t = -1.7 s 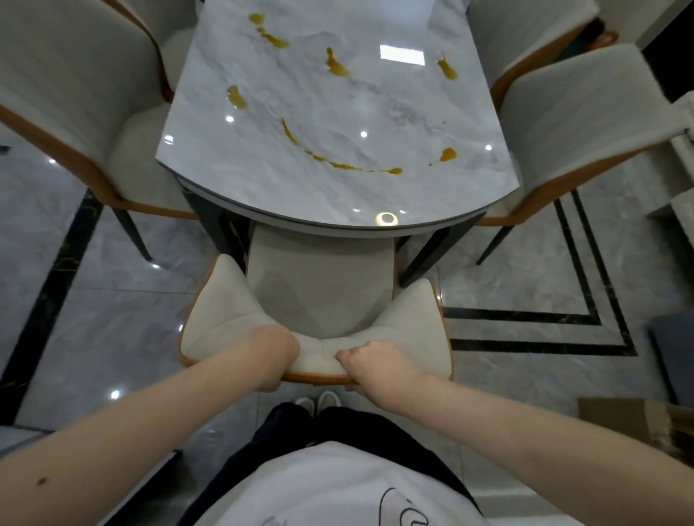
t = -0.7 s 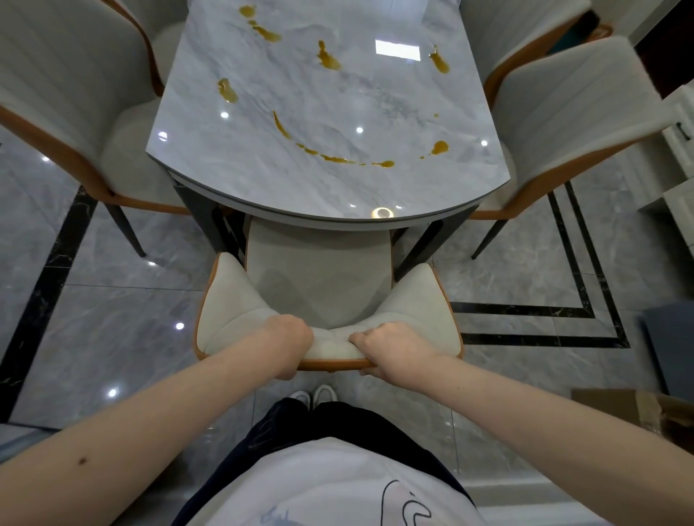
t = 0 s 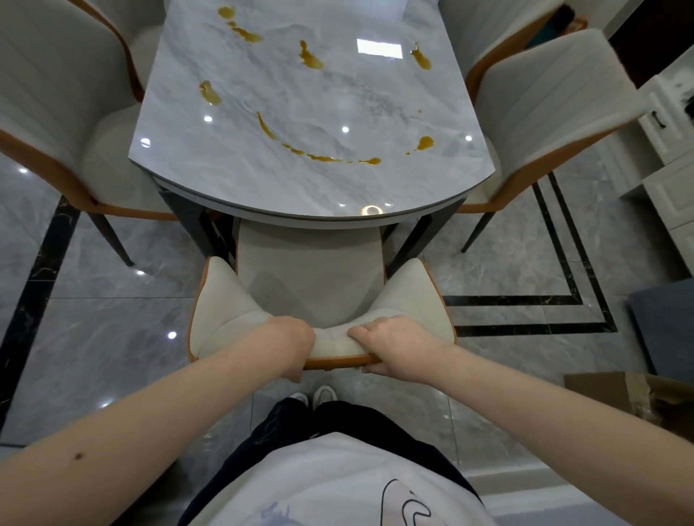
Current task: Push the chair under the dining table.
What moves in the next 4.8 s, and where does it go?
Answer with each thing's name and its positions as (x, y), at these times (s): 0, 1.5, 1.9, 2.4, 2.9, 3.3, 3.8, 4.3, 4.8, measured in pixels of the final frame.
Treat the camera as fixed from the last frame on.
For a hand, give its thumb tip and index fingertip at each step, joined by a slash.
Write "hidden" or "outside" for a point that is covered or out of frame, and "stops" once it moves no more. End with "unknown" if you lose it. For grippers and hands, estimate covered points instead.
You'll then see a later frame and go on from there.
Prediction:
beige and orange dining chair: (318, 302) hidden hidden hidden outside stops
beige and orange dining chair: (548, 125) (548, 125) (548, 125) (548, 125) (557, 104) (555, 106) (552, 106) (552, 102) (558, 98)
left hand: (304, 373)/(301, 346) (687, 149)/(667, 136) (669, 101)/(645, 95) (645, 79)/(620, 70) (627, 82)/(601, 84) (615, 93)/(605, 86) (610, 100)/(601, 92) (601, 98)/(598, 92) (602, 99)/(600, 90)
right hand: (358, 365)/(353, 333) outside/(684, 129) (679, 90)/(665, 77) (638, 57)/(623, 44) (612, 71)/(594, 67) (605, 57)/(592, 58) (591, 57)/(580, 58) (583, 52)/(572, 56) (583, 55)/(574, 57)

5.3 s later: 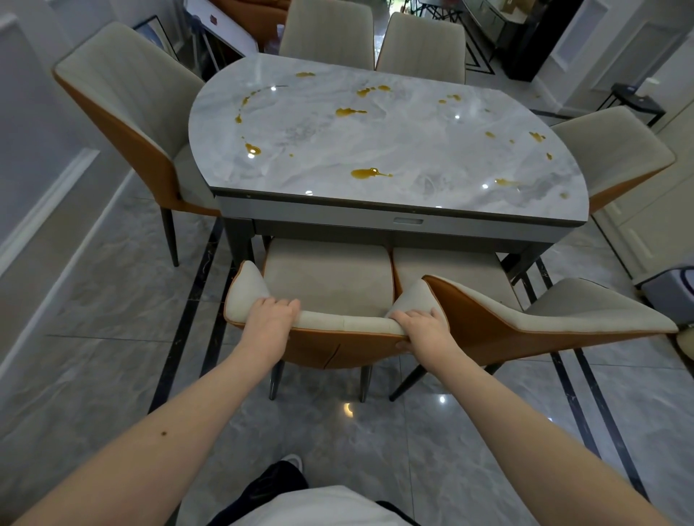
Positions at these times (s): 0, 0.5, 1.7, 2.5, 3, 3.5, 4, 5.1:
beige and orange dining chair: (332, 317) (331, 316) (373, 320) stops
beige and orange dining chair: (506, 314) (506, 314) (498, 316) (508, 322) (510, 325) (517, 325) (522, 325) (541, 327)
left hand: (292, 326)/(297, 309) (291, 327)/(296, 310) (521, 337)/(517, 311) (521, 336)/(516, 318) (516, 340)/(513, 322) stops
right hand: (399, 340)/(388, 318) (398, 339)/(387, 317) (579, 339)/(573, 317) (577, 341)/(576, 329) (574, 346)/(571, 334) stops

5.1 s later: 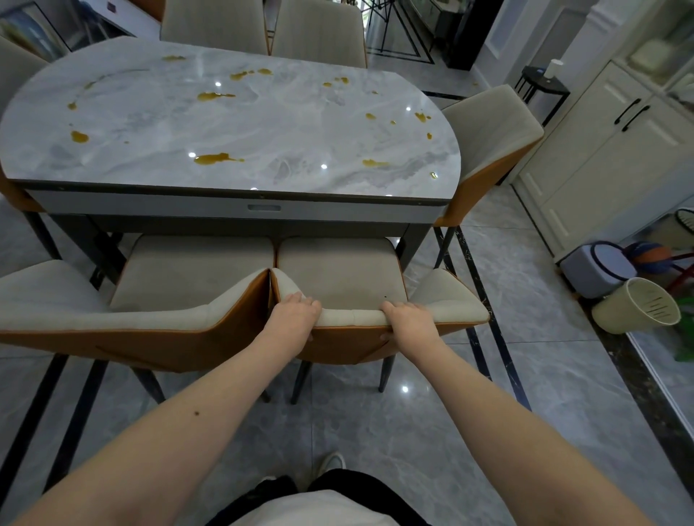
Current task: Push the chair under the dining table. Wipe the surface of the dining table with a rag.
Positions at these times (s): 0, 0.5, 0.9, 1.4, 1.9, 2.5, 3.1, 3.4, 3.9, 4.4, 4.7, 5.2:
beige and orange dining chair: (354, 309) (359, 306) (228, 264) stops
left hand: (310, 329)/(316, 303) (359, 340)/(368, 313) outside outside unknown
right hand: (380, 330)/(382, 312) (411, 360)/(418, 329) outside outside unknown

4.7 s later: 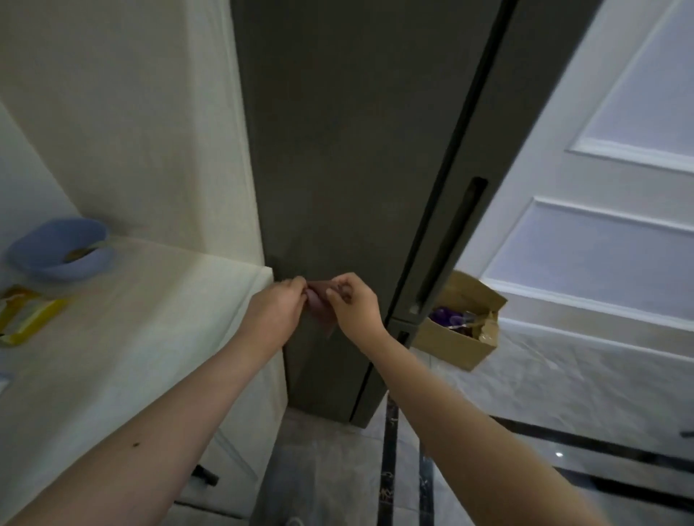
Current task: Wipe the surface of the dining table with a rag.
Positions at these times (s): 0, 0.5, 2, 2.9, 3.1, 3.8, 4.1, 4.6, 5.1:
mauve rag: (322, 302) (579, 446) outside outside outside outside outside outside outside
left hand: (306, 291)/(303, 292) (565, 411)/(567, 406) outside outside outside outside outside outside outside
right hand: (329, 289)/(329, 289) (607, 416)/(603, 413) outside outside outside outside outside outside outside

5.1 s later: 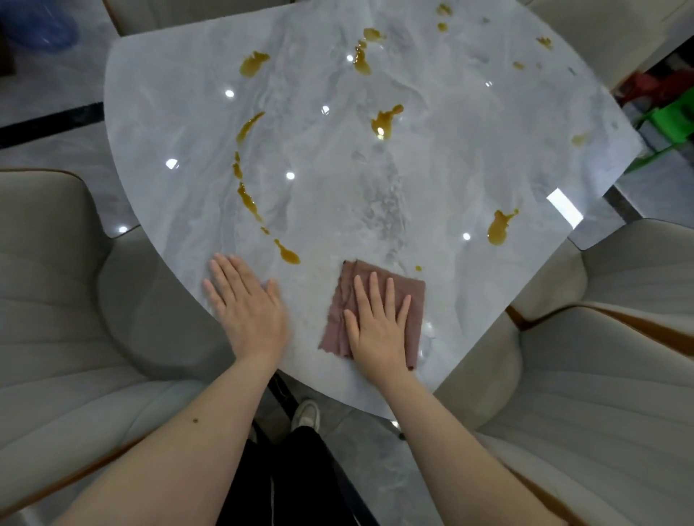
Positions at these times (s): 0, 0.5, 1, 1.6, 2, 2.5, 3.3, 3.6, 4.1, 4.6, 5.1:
mauve rag: (374, 313) (384, 279) (375, 266) (341, 265) (332, 255) (314, 237) (263, 210) (304, 223) (302, 212) (290, 186) (260, 150)
left hand: (263, 283)/(226, 262) (272, 277)/(242, 254) (273, 276)/(243, 253) (261, 272)/(244, 255) (209, 226)/(180, 199) (204, 225)/(178, 199) (199, 223)/(180, 201) (198, 222)/(177, 200) (188, 191)/(176, 176) (185, 162)/(169, 138) (183, 160)/(171, 145)
right hand: (350, 310)/(361, 276) (362, 270)/(377, 243) (353, 257)/(367, 231) (316, 261)/(330, 232) (308, 248)/(324, 220) (289, 233)/(304, 203) (230, 213)/(241, 180) (278, 222)/(289, 192) (276, 214)/(283, 183) (265, 189)/(269, 161) (235, 151)/(233, 125)

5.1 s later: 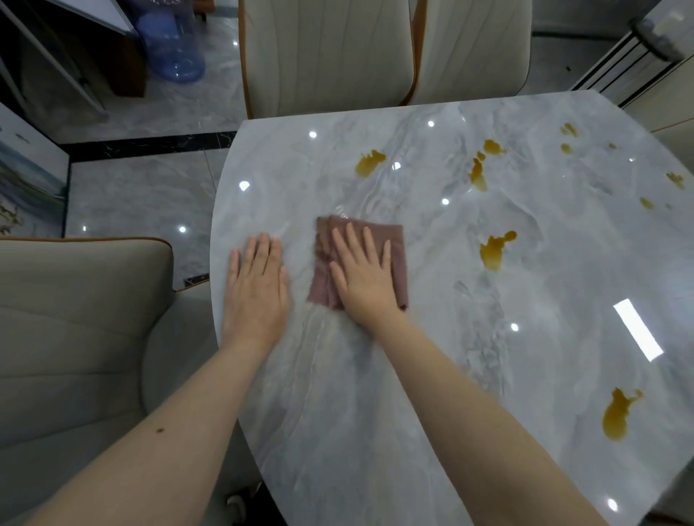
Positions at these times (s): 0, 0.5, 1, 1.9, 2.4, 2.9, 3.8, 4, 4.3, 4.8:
mauve rag: (359, 264) (352, 249) (356, 343) (321, 224) (383, 289) (393, 387) (326, 433) (368, 388) (323, 383) (350, 251)
left hand: (280, 268)/(270, 242) (281, 267)/(270, 239) (263, 277)/(258, 255) (263, 306)/(257, 278) (261, 313)/(252, 285) (265, 386)/(254, 346) (274, 381)/(262, 340) (273, 382)/(260, 339) (272, 369)/(262, 334) (255, 312)/(252, 289)
right hand: (334, 261)/(338, 231) (326, 245)/(334, 216) (370, 310)/(352, 304) (311, 240)/(303, 217) (378, 306)/(373, 280) (393, 417)/(378, 378) (320, 472)/(301, 424) (367, 414)/(352, 375) (321, 416)/(300, 379) (347, 268)/(338, 239)

